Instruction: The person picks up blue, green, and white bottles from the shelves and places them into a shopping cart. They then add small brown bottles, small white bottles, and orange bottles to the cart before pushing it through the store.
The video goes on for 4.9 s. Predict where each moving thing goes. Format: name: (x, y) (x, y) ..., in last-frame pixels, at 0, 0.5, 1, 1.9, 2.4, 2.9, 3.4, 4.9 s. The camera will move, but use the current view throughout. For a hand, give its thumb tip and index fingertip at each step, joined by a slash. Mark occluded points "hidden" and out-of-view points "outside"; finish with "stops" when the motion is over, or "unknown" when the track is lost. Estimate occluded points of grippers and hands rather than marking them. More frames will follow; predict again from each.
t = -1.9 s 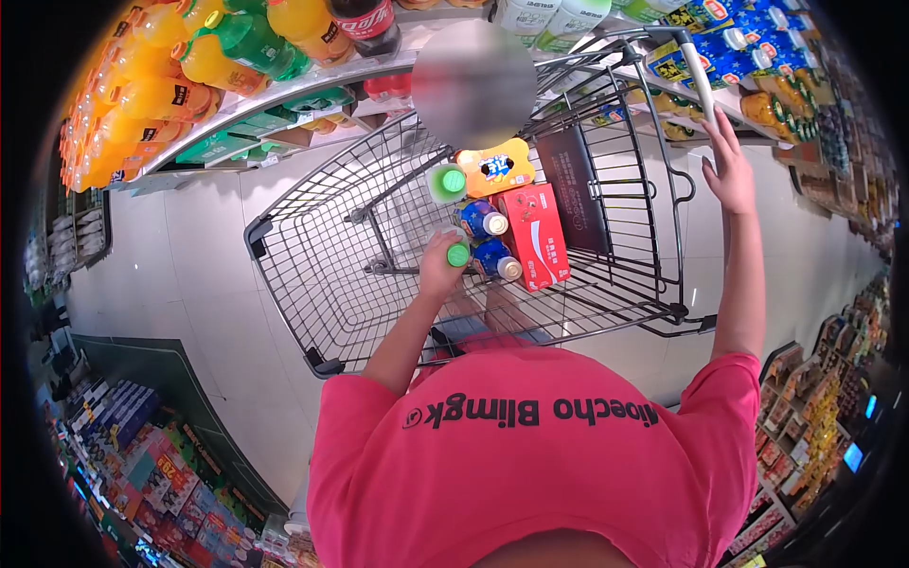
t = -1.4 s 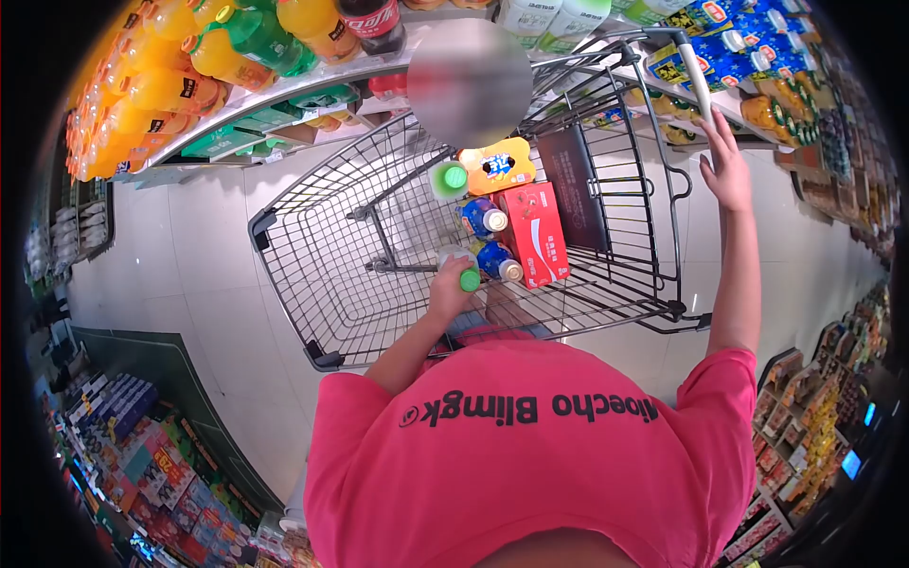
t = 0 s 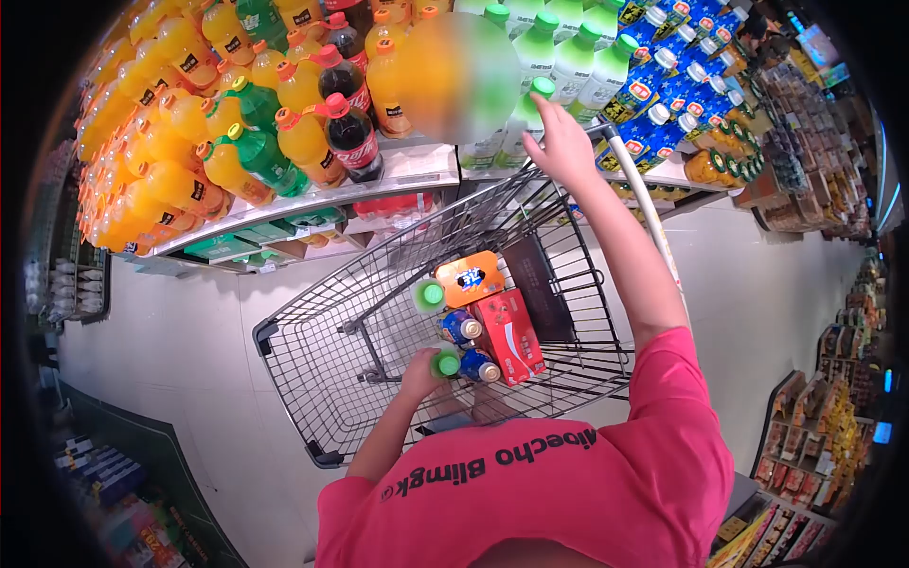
white bottle with green cap: (442, 362) (434, 359) (436, 360) (450, 392) stops
white bottle with green cap: hidden (475, 134) (439, 220) (432, 353) (441, 360) stops
left hand: (445, 380)/(439, 352) (422, 400)/(412, 380) (440, 381)/(434, 345) (435, 374)/(414, 348) (430, 380)/(426, 362) (414, 377)/(414, 374) (427, 371)/(430, 366) (440, 353)/(426, 346)
right hand: (527, 135)/(536, 97) (474, 99)/(498, 78) (467, 142)/(489, 121) (423, 360)/(422, 343) (441, 374)/(438, 350) (440, 373)/(429, 355) (455, 367)/(435, 366) (530, 106)/(534, 80)

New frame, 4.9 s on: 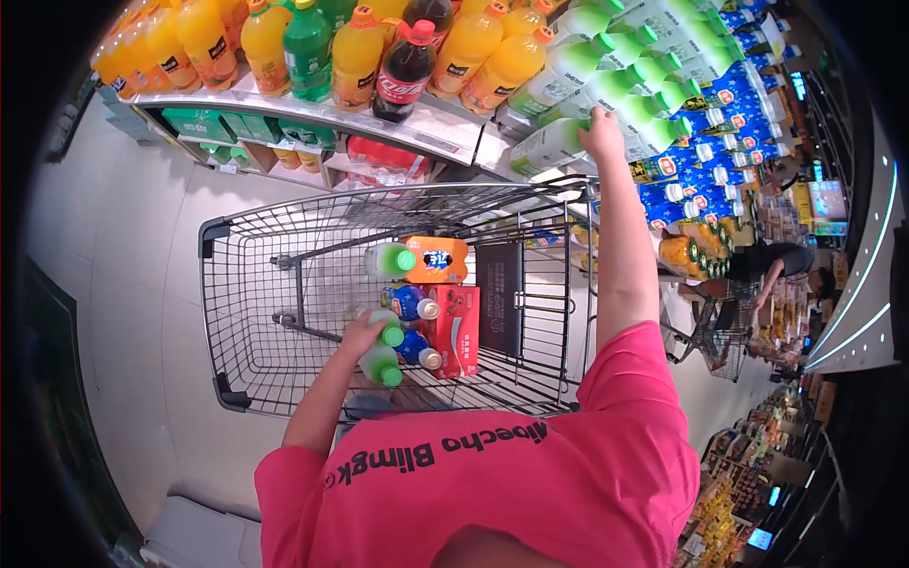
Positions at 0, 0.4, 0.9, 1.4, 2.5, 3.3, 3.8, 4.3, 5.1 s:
wire shopping cart: (398, 298) (398, 298) (398, 298) (398, 298) (398, 298) (416, 338) (428, 349) (418, 352) (435, 336)
white bottle with green cap: (551, 145) (572, 156) (517, 229) (390, 297) (375, 292) (380, 311) stops
left hand: (383, 321)/(367, 309) (375, 326)/(367, 310) (385, 295)/(386, 287) (353, 278)/(361, 279) (349, 305)/(353, 312) (360, 402)/(349, 404) (349, 411)/(344, 401) (345, 415)/(338, 406) (338, 386)/(328, 398)
right hand: (578, 131)/(593, 112) (593, 137)/(617, 133) (579, 176)/(589, 170) (383, 296)/(399, 283) (384, 307)/(403, 261) (605, 385)/(632, 365) (599, 402)/(626, 381) (596, 421)/(623, 401) (598, 417)/(625, 397)

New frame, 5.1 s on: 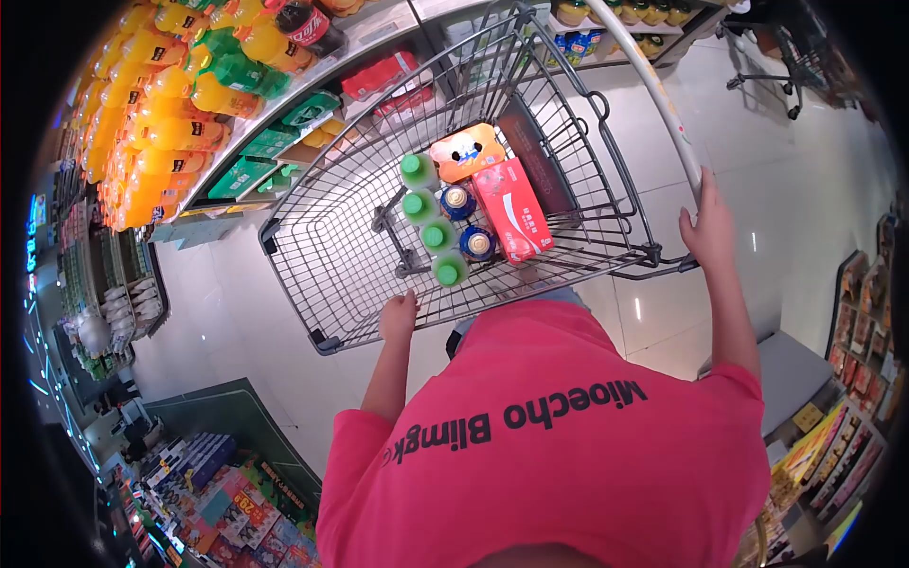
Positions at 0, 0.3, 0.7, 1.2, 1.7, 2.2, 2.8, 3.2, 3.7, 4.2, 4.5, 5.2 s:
wire shopping cart: (454, 199) (453, 190) (449, 195) (428, 214) (444, 241) (416, 266) (340, 329) (302, 361) (276, 451) (261, 441) (253, 443) (251, 455)
left hand: (411, 291)/(414, 306) (412, 291)/(415, 311) (412, 293)/(414, 312) (412, 298)/(409, 309) (388, 303)/(386, 315) (431, 302)/(420, 305) (386, 342)/(382, 339) (350, 366)/(347, 364) (425, 453)/(400, 431) (387, 450)/(370, 439) (376, 453)/(367, 449) (373, 484)/(368, 485)
right hand: (688, 207)/(705, 166) (687, 209)/(704, 168) (691, 212)/(708, 173) (686, 220)/(708, 182) (669, 245)/(697, 202) (599, 240)/(630, 177) (539, 304)/(557, 233) (457, 352)/(446, 302) (374, 411)/(360, 379) (270, 320)/(268, 304) (270, 355)/(272, 334) (305, 417)/(312, 397)

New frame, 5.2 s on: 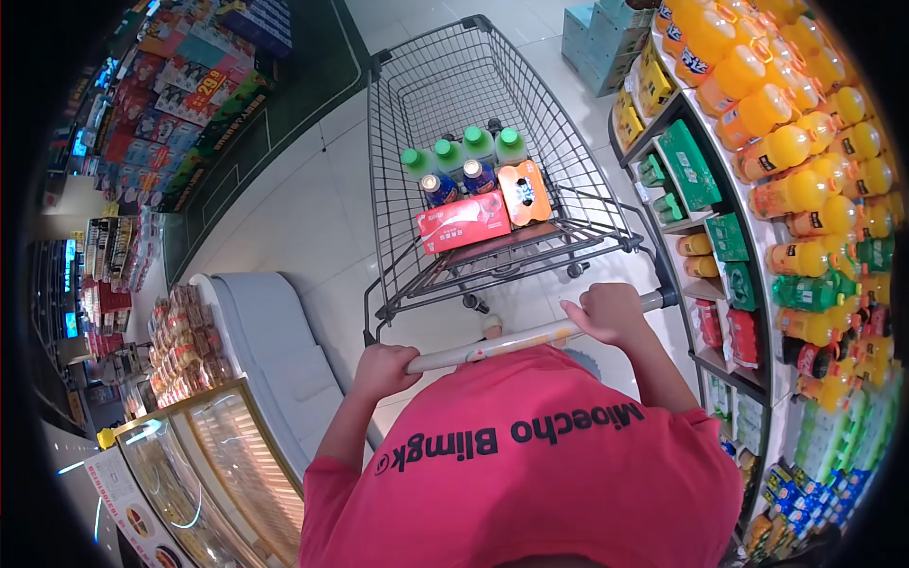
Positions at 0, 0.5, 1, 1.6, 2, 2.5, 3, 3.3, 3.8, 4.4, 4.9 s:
wire shopping cart: (469, 170) (467, 123) (473, 56) outside outside outside outside outside outside outside outside
left hand: (417, 371)/(412, 363) (360, 267)/(353, 259) (377, 140)/(357, 143) (371, 35)/(356, 40) outside outside outside outside outside outside outside
right hand: (568, 306)/(593, 318) (512, 232)/(536, 247) (474, 114)/(494, 128) (483, 18)/(498, 34) outside outside outside outside outside outside outside

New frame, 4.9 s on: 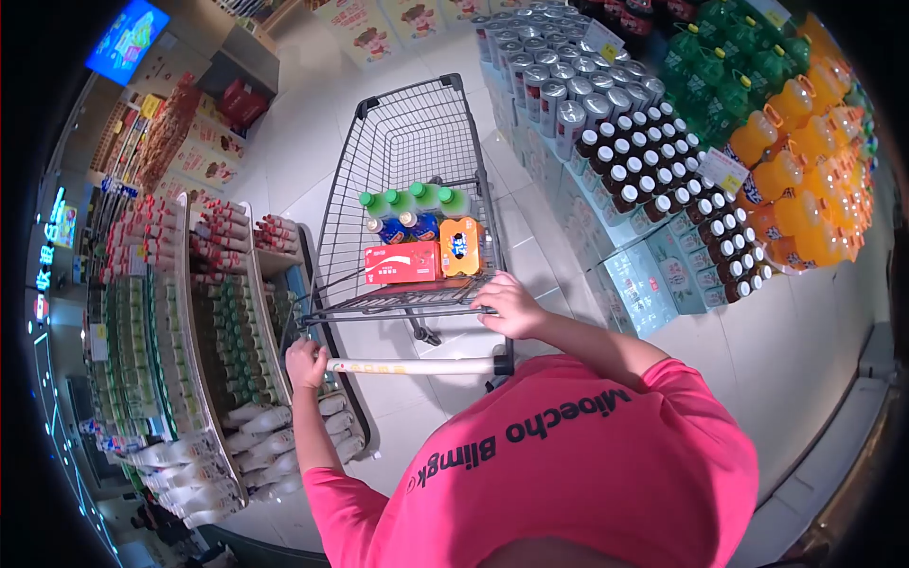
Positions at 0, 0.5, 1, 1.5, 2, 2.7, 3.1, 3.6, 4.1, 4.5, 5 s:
wire shopping cart: (405, 213) (390, 184) (380, 191) (370, 194) (364, 194) (375, 195) stops
small brown bottle with white cap: hidden hidden (574, 136) (589, 152) (561, 105) (406, 153) (432, 185) stops
small brown bottle with white cap: hidden hidden (587, 152) hidden hidden hidden hidden hidden hidden (600, 137) (603, 152)
left hand: (324, 350)/(317, 353) (392, 274)/(371, 259) (389, 289)/(373, 264) (352, 293)/(344, 275) (356, 251)/(348, 256) (430, 241)/(425, 240) (432, 246)/(428, 251) (426, 246)/(423, 251) (440, 238)/(434, 243) (469, 217)/(461, 220) (480, 178)/(473, 180)
right hand: (484, 318)/(478, 309) (402, 314)/(394, 279) (535, 153)/(544, 141) (584, 151)/(595, 143) (544, 95)/(560, 85) (400, 140)/(393, 137) (425, 168)/(419, 171) (401, 149)/(403, 148) (540, 129)/(545, 129) (607, 154)/(609, 146) (605, 164)/(609, 160)

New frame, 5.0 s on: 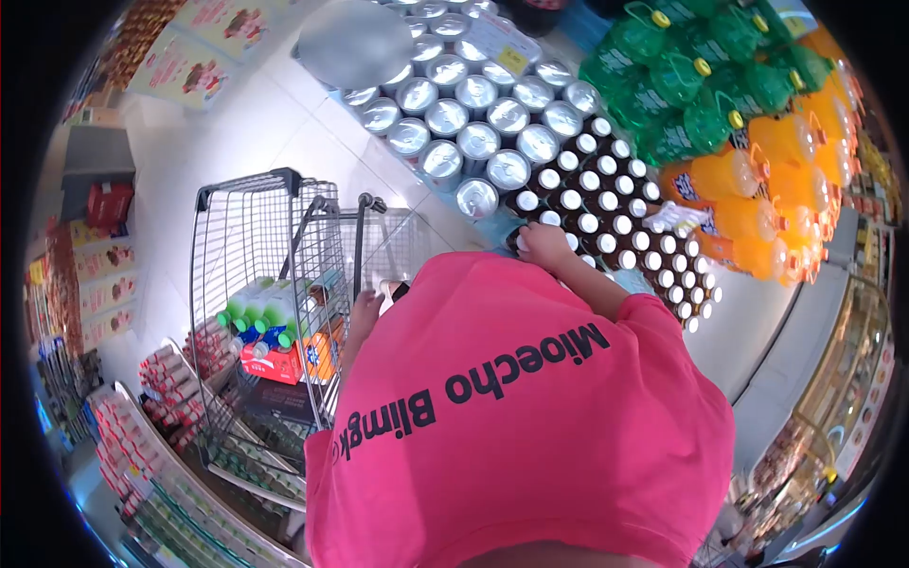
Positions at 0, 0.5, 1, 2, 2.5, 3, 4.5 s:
wire shopping cart: (277, 319) (272, 323) (263, 328) (241, 350) (250, 330) (265, 322) (371, 362)
small brown bottle with white cap: (520, 241) (413, 248) (215, 316) (284, 300) (287, 297) hidden hidden
small brown bottle with white cap: hidden hidden hidden hidden hidden (542, 265) (562, 277)
left hand: (381, 296)/(373, 292) (303, 327)/(291, 326) (298, 331)/(316, 330) (295, 332)/(306, 327) (317, 327)/(323, 319) (322, 290)/(304, 282) (542, 283)/(567, 257)
right hand: (524, 252)/(528, 239) (427, 258)/(423, 235) (234, 304)/(219, 297) (296, 293)/(285, 293) (284, 268)/(294, 259) (449, 280)/(444, 267) (583, 342)/(594, 333)

